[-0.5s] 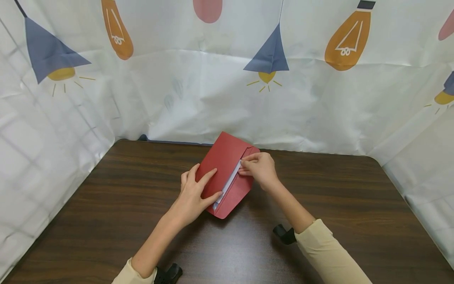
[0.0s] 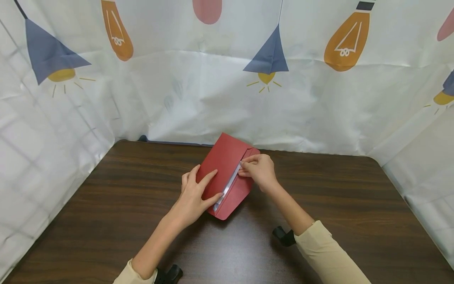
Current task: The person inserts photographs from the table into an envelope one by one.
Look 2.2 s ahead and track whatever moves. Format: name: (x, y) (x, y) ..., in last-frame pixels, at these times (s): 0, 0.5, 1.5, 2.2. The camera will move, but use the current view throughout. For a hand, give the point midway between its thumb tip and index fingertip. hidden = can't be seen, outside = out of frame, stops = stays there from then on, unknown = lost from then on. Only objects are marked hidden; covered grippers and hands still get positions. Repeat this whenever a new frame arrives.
red envelope: (226, 175) (228, 177) (242, 196) (252, 213)
white-backed photograph: (231, 181) (234, 183) (246, 202) (255, 218)
left hand: (211, 185) (212, 188) (227, 203) (237, 217)
right hand: (234, 163) (242, 165) (270, 165) (279, 167)

